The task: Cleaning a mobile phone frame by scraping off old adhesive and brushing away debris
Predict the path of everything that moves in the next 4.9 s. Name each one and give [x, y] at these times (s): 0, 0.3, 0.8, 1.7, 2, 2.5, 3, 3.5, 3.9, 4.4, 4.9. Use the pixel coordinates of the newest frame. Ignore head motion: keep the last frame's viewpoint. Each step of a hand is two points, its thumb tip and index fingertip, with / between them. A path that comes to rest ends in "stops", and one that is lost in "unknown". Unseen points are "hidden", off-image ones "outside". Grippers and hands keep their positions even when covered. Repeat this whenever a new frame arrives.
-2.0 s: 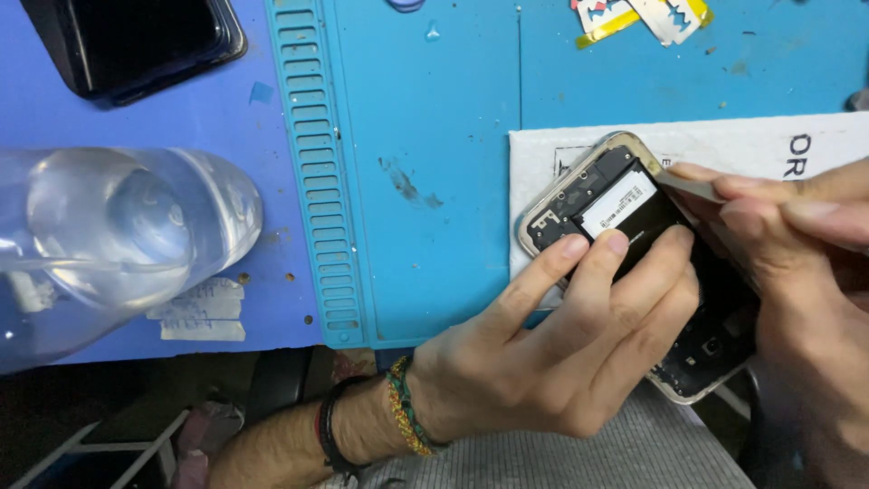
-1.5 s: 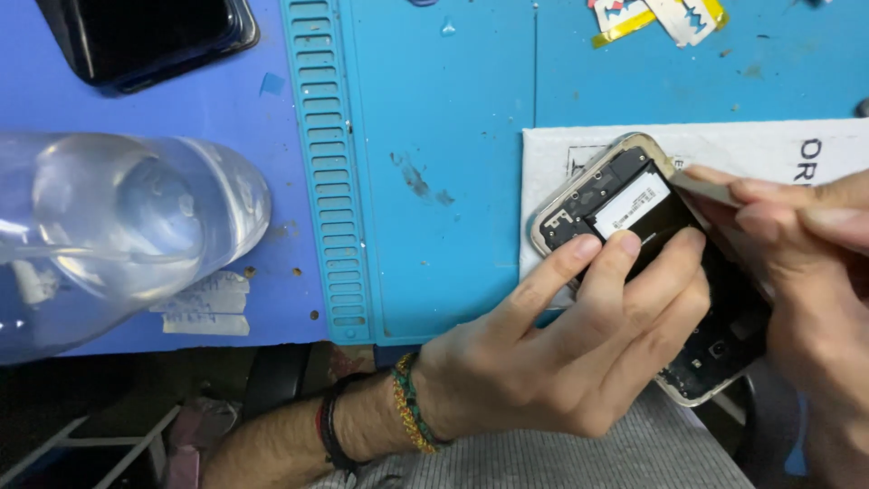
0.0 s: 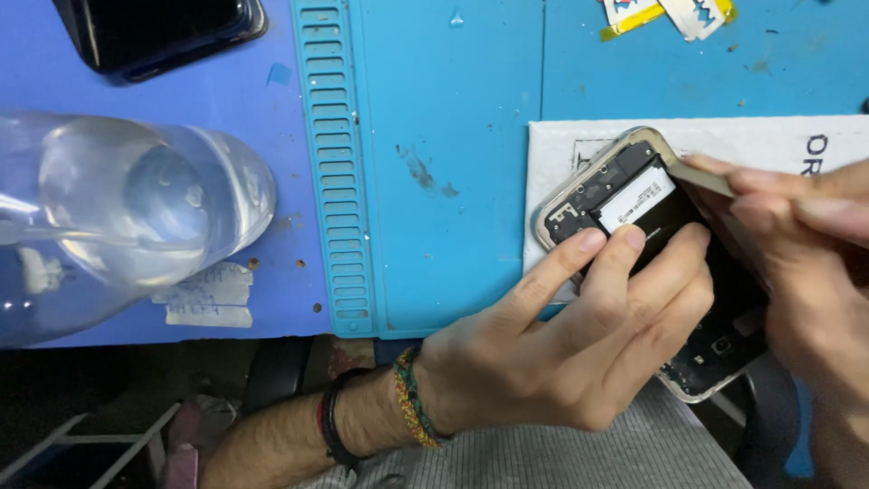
metal scraping tool: [717, 183] [712, 171] [715, 175] [727, 193] [726, 184] [735, 199] [733, 202] [709, 177] [729, 202] [715, 191] [714, 179]
left hand: [691, 324]/[703, 263] [699, 319]/[701, 264] [702, 319]/[709, 263] [697, 323]/[709, 268] [700, 318]/[709, 268] [713, 310]/[708, 265] [703, 314]/[714, 260] [702, 314]/[707, 262] [699, 320]/[708, 269] [696, 315]/[698, 271] [696, 311]/[701, 269]
right hand: [753, 203]/[773, 198] [744, 164]/[731, 178] [748, 164]/[743, 182] [764, 191]/[776, 184] [766, 185]/[786, 188] [764, 194]/[762, 210] [746, 213]/[689, 188] [726, 179]/[694, 161] [745, 225]/[705, 187] [732, 206]/[722, 198] [737, 191]/[770, 209]

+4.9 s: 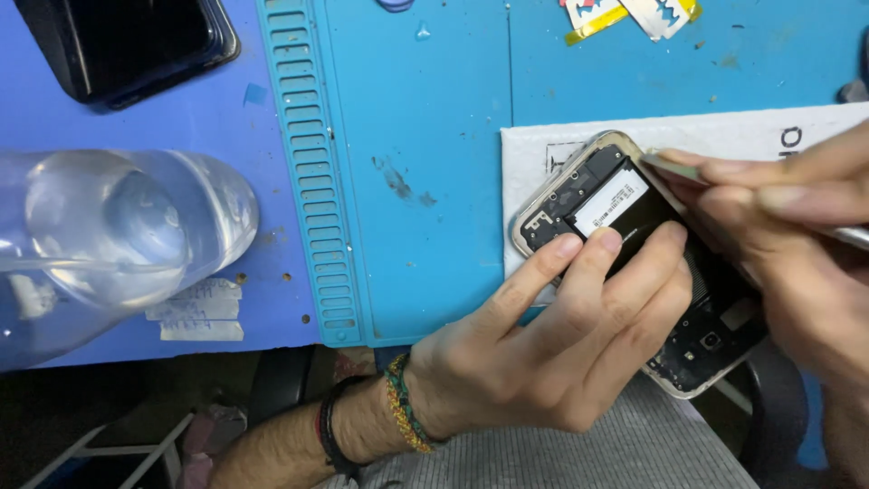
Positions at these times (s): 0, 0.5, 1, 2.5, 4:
opened phone frame: [641, 264] [660, 259] [649, 265] [646, 294] [632, 292]
metal scraping tool: [693, 174] [725, 222] [710, 239] [748, 221] [711, 219]
left hand: [665, 310]/[674, 267] [678, 308]/[691, 259] [671, 314]/[678, 266] [665, 346]/[675, 317] [672, 342]/[665, 306]
right hand: [716, 185]/[748, 201] [757, 216]/[729, 225] [733, 290]/[702, 245] [788, 229]/[796, 226] [748, 225]/[757, 257]

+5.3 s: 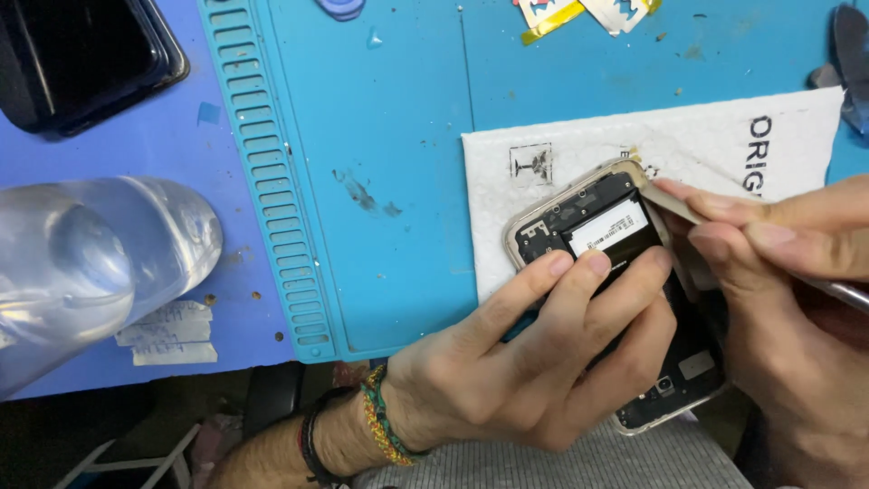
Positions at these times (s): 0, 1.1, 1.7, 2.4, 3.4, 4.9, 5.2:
metal scraping tool: [687, 213] [692, 218] [680, 205] [737, 203] [689, 184] [689, 185] [683, 171]
right hand: [713, 210]/[706, 220] [716, 221]/[704, 216] [703, 208]/[700, 204] [802, 197]/[763, 191] [755, 177]/[755, 187] [735, 185]/[737, 184] [735, 173]/[784, 176]

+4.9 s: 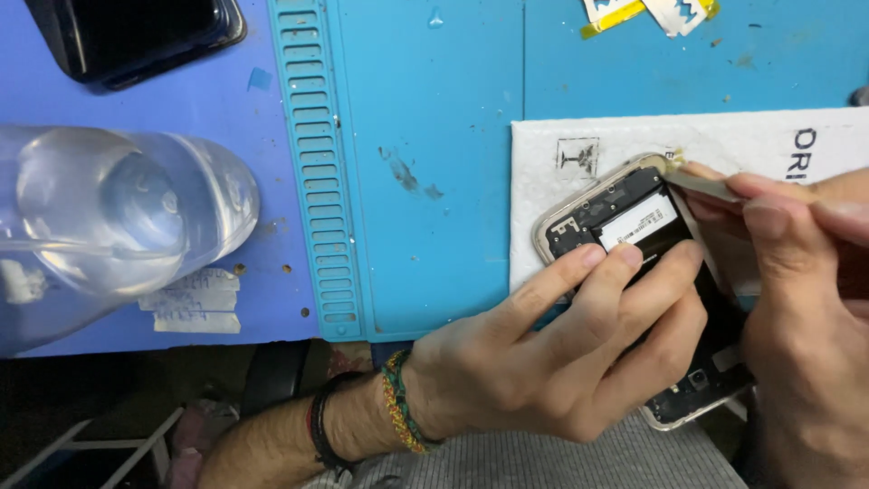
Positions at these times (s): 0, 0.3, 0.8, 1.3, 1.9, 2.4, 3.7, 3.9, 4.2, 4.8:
opened phone frame: [649, 289] [646, 286] [649, 290] [659, 296] [654, 325] [656, 328] [649, 336] stops
metal scraping tool: [718, 190] [713, 177] [710, 183] [755, 203] [724, 264] [721, 244] [704, 237] [723, 251] [720, 236] [718, 239]
left hand: [685, 333]/[685, 296] [692, 335]/[680, 294] [687, 334]/[687, 296] [684, 348]/[689, 315] [685, 368]/[683, 317] [676, 385]/[682, 320] [665, 394]/[675, 323] [669, 388]/[672, 329] [665, 395]/[672, 337] [662, 395]/[673, 330]
right hand: [767, 192]/[767, 192] [766, 181]/[814, 186] [771, 178]/[800, 185] [824, 206]/[773, 197] [786, 280]/[755, 286] [776, 259]/[774, 277] [753, 246]/[727, 260] [779, 278]/[817, 299] [772, 254]/[794, 269] [771, 260]/[802, 265]

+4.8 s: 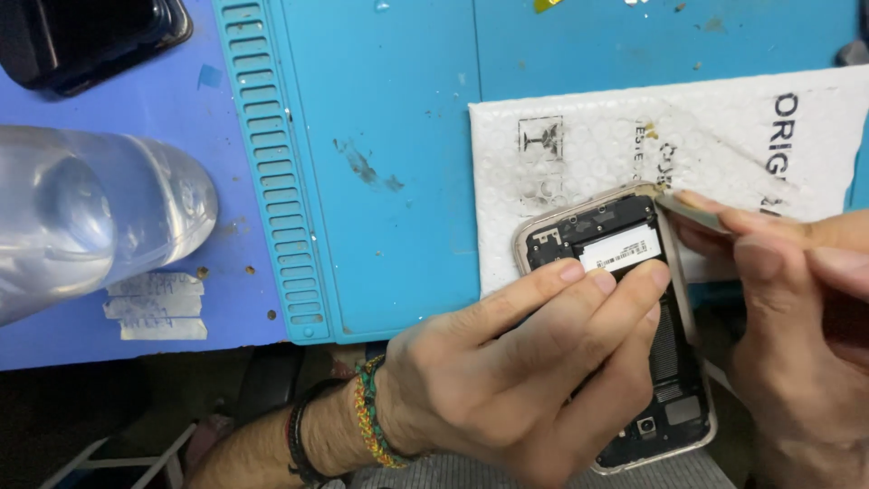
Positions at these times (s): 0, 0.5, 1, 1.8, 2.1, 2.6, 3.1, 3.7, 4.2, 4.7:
opened phone frame: [616, 325] [621, 325] [627, 328] [620, 334] [619, 332] [617, 330] [627, 343] [657, 329] [653, 333] [661, 352]
metal scraping tool: [709, 220] [703, 222] [711, 223] [712, 232] [720, 231] [709, 226] [704, 225] [835, 266] [830, 292] [808, 289]
left hand: [630, 383]/[651, 315] [639, 378]/[650, 319] [639, 394]/[660, 313] [635, 387]/[655, 316] [633, 380]/[653, 321] [626, 381]/[653, 313] [646, 383]/[657, 326] [657, 357]/[697, 348] [655, 346]/[697, 340] [680, 354]/[699, 364]
right hand: [767, 239]/[801, 243] [754, 225]/[716, 239] [769, 228]/[770, 250] [761, 232]/[718, 237] [773, 240]/[743, 249] [766, 235]/[780, 259] [743, 223]/[705, 215] [776, 223]/[853, 247] [767, 257]/[806, 299] [778, 250]/[817, 320]

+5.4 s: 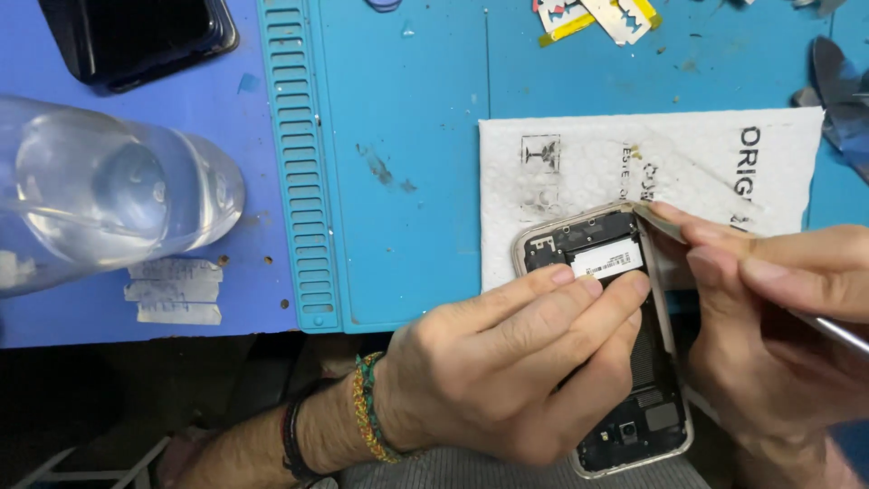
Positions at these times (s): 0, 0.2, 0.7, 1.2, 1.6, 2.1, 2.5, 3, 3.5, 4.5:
opened phone frame: [604, 337] [609, 333] [602, 329] [599, 328] [594, 328] [597, 341] [585, 346] [589, 329] [591, 340] [567, 330]
metal scraping tool: [679, 234] [691, 232] [682, 230] [685, 230] [691, 243] [686, 229] [696, 238] [721, 239] [707, 245] [699, 257]
left hand: [612, 366]/[639, 321] [625, 358]/[641, 321] [612, 350]/[628, 322] [614, 354]/[625, 327] [605, 363]/[625, 320] [612, 357]/[630, 327] [603, 354]/[613, 335] [607, 349]/[624, 317] [609, 356]/[617, 340] [584, 349]/[593, 336]
right hand: [711, 228]/[683, 230] [731, 230]/[702, 247] [721, 232]/[693, 234] [735, 245]/[751, 268] [738, 243]/[723, 275] [726, 235]/[766, 244] [736, 244]/[720, 235] [783, 241]/[731, 231] [768, 252]/[730, 253] [757, 269]/[720, 255]

